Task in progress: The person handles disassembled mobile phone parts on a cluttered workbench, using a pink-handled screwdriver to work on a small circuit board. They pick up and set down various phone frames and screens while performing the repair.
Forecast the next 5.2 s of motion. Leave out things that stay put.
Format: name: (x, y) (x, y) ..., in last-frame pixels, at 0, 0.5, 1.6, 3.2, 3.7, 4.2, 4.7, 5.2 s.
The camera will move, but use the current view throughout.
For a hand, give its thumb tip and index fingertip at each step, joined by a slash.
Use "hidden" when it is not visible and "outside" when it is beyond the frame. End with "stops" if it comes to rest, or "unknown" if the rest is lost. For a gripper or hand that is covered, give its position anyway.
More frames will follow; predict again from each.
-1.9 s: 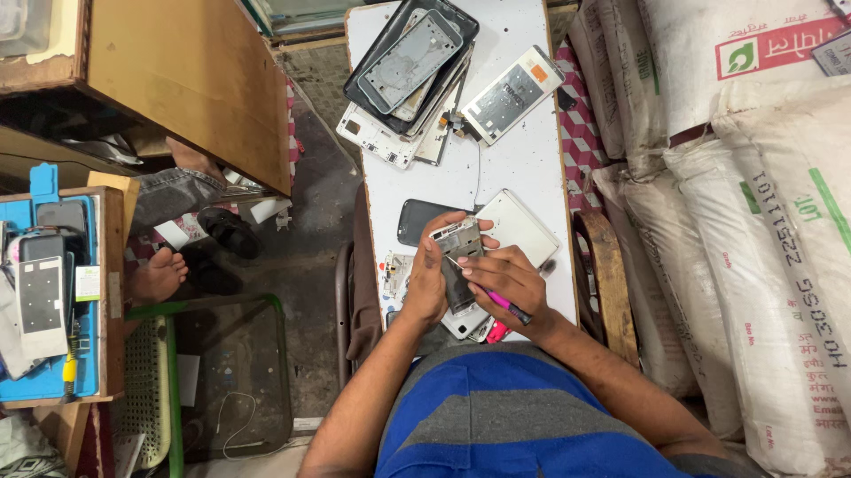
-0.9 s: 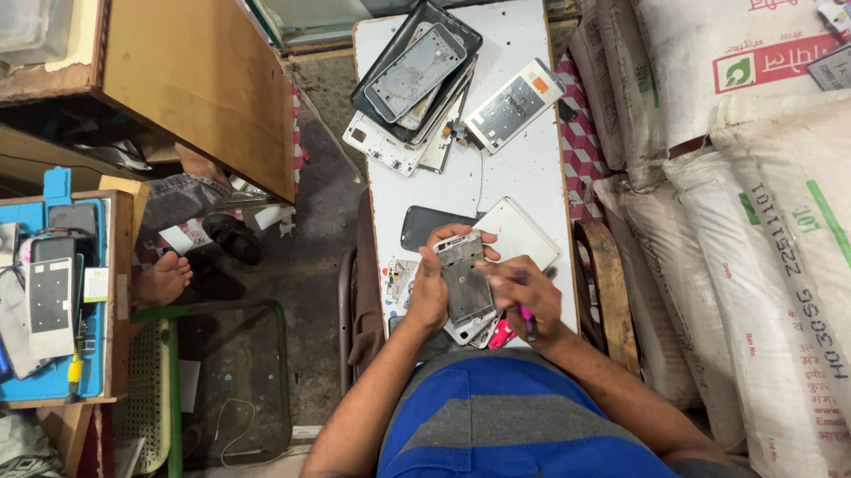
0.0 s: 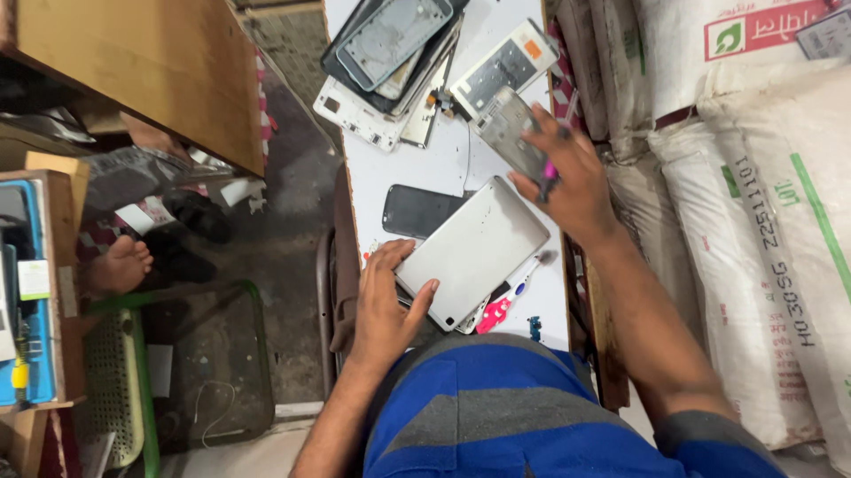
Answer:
pink-handled screwdriver: (551, 170) (552, 197) (485, 282) hidden (529, 244) (558, 265) (623, 257) (632, 250)
grey metal phone midframe: (516, 135) (483, 128) (483, 128) hidden hidden hidden hidden hidden
silver tablet housing: (472, 252) (464, 245) (456, 260) hidden (499, 112) stops
white-edged phone frame: hidden hidden hidden (326, 285) (388, 241) (499, 237) (565, 194) (568, 194)
dark grey phone frame: (395, 303) (395, 303) (395, 303) (395, 303) (395, 303) (395, 303) (424, 294) (435, 292)
left hand: (433, 284)/(407, 244) (384, 287)/(366, 261) (384, 287)/(379, 289) (268, 275)/(272, 271) (334, 257)/(328, 249) (404, 288)/(394, 267) (394, 349)/(391, 295) (391, 333)/(388, 292)
right hand: (512, 178)/(528, 137) (502, 207)/(525, 154) (466, 322)/(452, 282) unknown

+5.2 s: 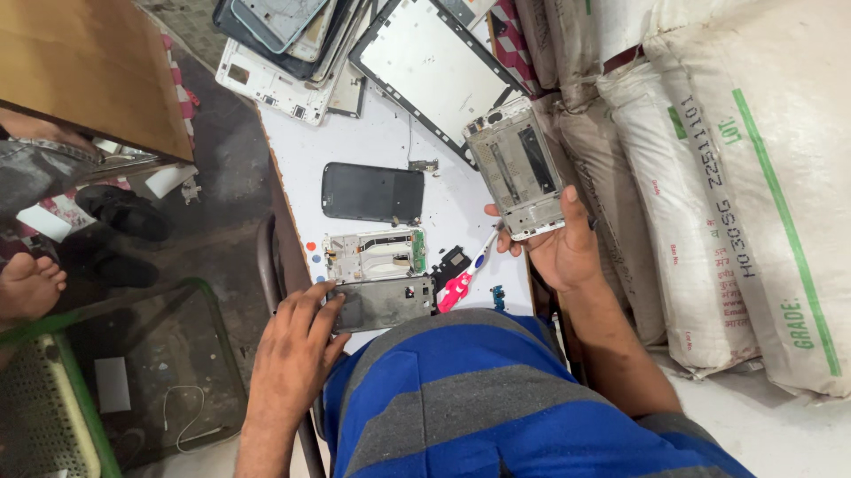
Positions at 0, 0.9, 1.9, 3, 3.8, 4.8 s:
pink-handled screwdriver: (590, 223) hidden (574, 221) (563, 239) (554, 242) (545, 264)
white-edged phone frame: (520, 169) (516, 170) (505, 170) (489, 184) (476, 191) (465, 215)
dark grey phone frame: (380, 303) (378, 307) (359, 309) (376, 269) (375, 274) (388, 294)
left hand: (346, 340)/(336, 297) (354, 351)/(342, 293) (324, 341)/(323, 330) (341, 297)/(321, 253) (344, 293)/(319, 255) (392, 297)/(371, 265)
right hand: (579, 188)/(506, 184) (577, 185)/(506, 179) (561, 189)/(495, 181) (542, 208)/(485, 192) (528, 215)/(477, 200) (516, 246)/(470, 218)

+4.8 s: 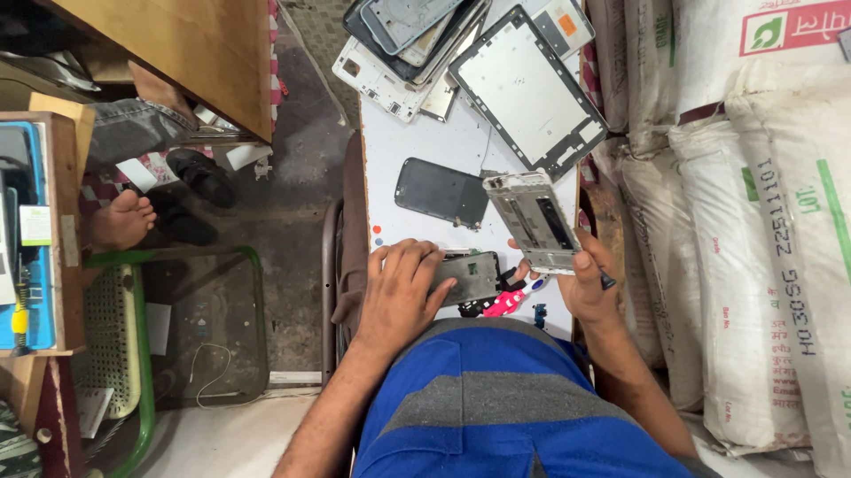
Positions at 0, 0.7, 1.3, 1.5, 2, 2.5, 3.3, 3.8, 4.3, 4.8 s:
pink-handled screwdriver: (605, 280) (541, 217) (511, 211) (508, 208) (509, 204) stops
white-edged phone frame: (536, 222) (484, 162) (485, 156) (481, 154) (479, 151) stops
dark grey phone frame: (449, 279) (428, 281) stops
left hand: (450, 284)/(438, 251) (454, 170)/(443, 132) (473, 159)/(489, 153) (475, 157)/(488, 147) (244, 178)/(211, 161) (41, 244)/outside outside outside outside outside
right hand: (582, 257)/(537, 227) (510, 199)/(494, 182) (478, 200)/(481, 199) (477, 199)/(478, 194) (476, 189)/(479, 196) stops

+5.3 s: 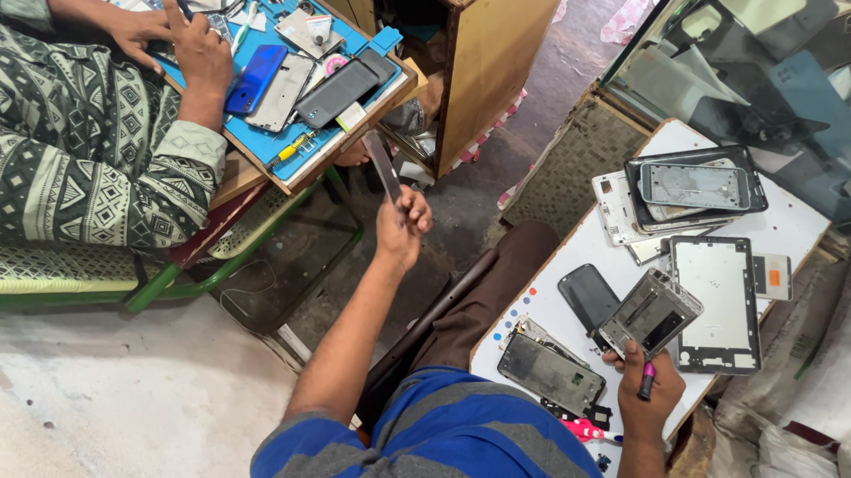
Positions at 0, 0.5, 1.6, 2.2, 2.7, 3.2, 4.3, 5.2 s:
pink-handled screwdriver: (648, 370) (649, 370) (647, 368) (647, 367) (647, 368) (651, 373) (678, 386) (666, 394)
white-edged phone frame: (650, 317) (651, 316) (645, 315) (645, 314) (644, 315) (650, 321) (656, 322) (605, 335)
silver screen panel with black backing: (386, 177) (419, 201) (424, 206) (435, 210) (447, 219) (492, 218) (506, 255) (565, 277)
left hand: (396, 185)/(404, 203) (438, 224)/(431, 237) (383, 202)/(474, 228) (397, 199)/(485, 217) (410, 207)/(484, 216) (457, 206)/(513, 219) (519, 253)/(514, 280) (542, 280)/(538, 273)
right hand: (630, 342)/(625, 353) (632, 341)/(626, 349) (629, 339)/(624, 343) (630, 338)/(625, 342) (628, 338)/(625, 347) (636, 340)/(635, 343) (669, 360)/(659, 354) (659, 364)/(652, 357)

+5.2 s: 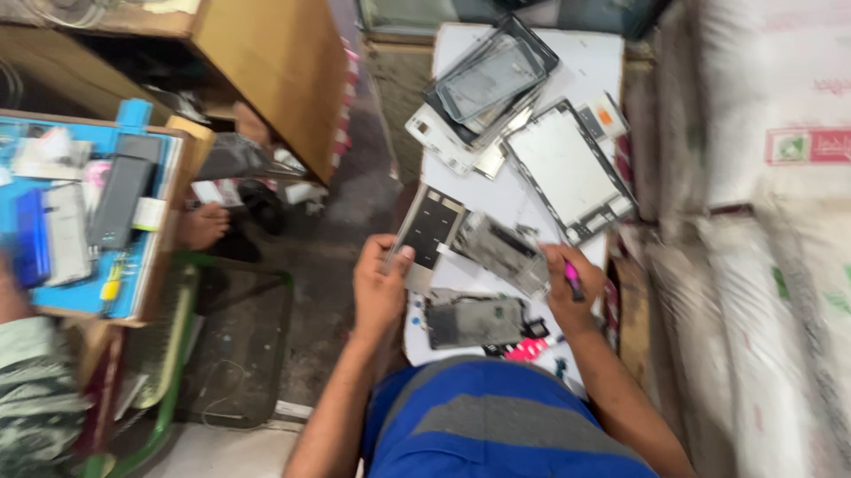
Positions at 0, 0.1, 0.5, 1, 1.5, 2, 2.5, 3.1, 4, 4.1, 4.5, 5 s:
pink-handled screwdriver: (570, 274) (568, 277) (548, 274) (533, 272) (543, 271) (558, 293) (539, 283) (537, 270) stops
white-edged phone frame: (503, 252) (499, 261) (494, 265) (493, 260) (496, 261) (496, 275) (457, 253) stops
silver screen panel with black backing: (425, 236) (423, 230) (436, 233) (447, 240) (453, 242) (508, 226) (497, 228) (505, 231) (495, 226) stops
left hand: (410, 250)/(406, 246) (407, 249)/(403, 243) (420, 250)/(419, 241) (436, 246)/(430, 244) (442, 247)/(436, 246) (493, 239)/(487, 234) (510, 247)/(519, 225) (495, 239)/(520, 230) (473, 227)/(504, 218) (475, 226)/(506, 219) (477, 226)/(507, 220) (483, 224)/(508, 215)
right hand: (550, 253)/(545, 249) (545, 257)/(540, 253) (524, 256)/(517, 253) (508, 259)/(505, 247) (523, 254)/(519, 242) (537, 269)/(544, 249) (508, 272)/(526, 244) (511, 259)/(524, 237) (493, 275)/(514, 233) (493, 276)/(514, 233) (492, 272)/(511, 241) (504, 258)/(511, 243)

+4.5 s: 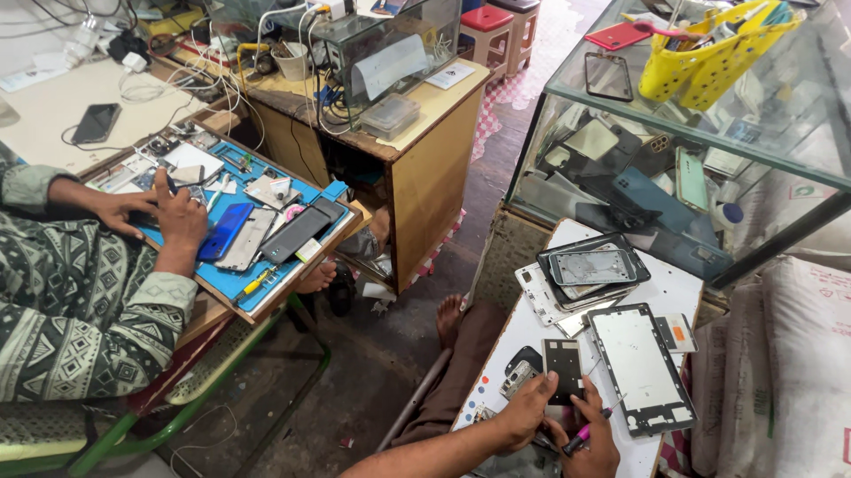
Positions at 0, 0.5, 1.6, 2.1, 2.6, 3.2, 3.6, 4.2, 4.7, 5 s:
pink-handled screwdriver: (584, 433) (585, 431) (598, 433) (603, 437) (598, 435) (610, 445) (617, 451) (614, 445) stops
silver screen panel with black backing: (564, 377) (563, 375) (564, 383) (567, 384) (568, 382) (582, 393) (577, 399) (570, 395) stops
left hand: (550, 370)/(573, 379) (554, 372)/(575, 376) (567, 383)/(572, 374) (572, 384)/(582, 380) (574, 385)/(586, 383) (581, 412)/(589, 397) (580, 407)/(590, 393) (576, 405)/(585, 393) (581, 406)/(587, 389) (579, 393)/(592, 393)
right hand: (546, 421)/(573, 398) (562, 411)/(573, 400) (580, 410)/(582, 402) (587, 414)/(586, 404) (578, 417)/(582, 403) (582, 390)/(570, 369) (598, 422)/(598, 412) (593, 428)/(592, 419) (600, 419)/(594, 414) (592, 420)/(594, 411)

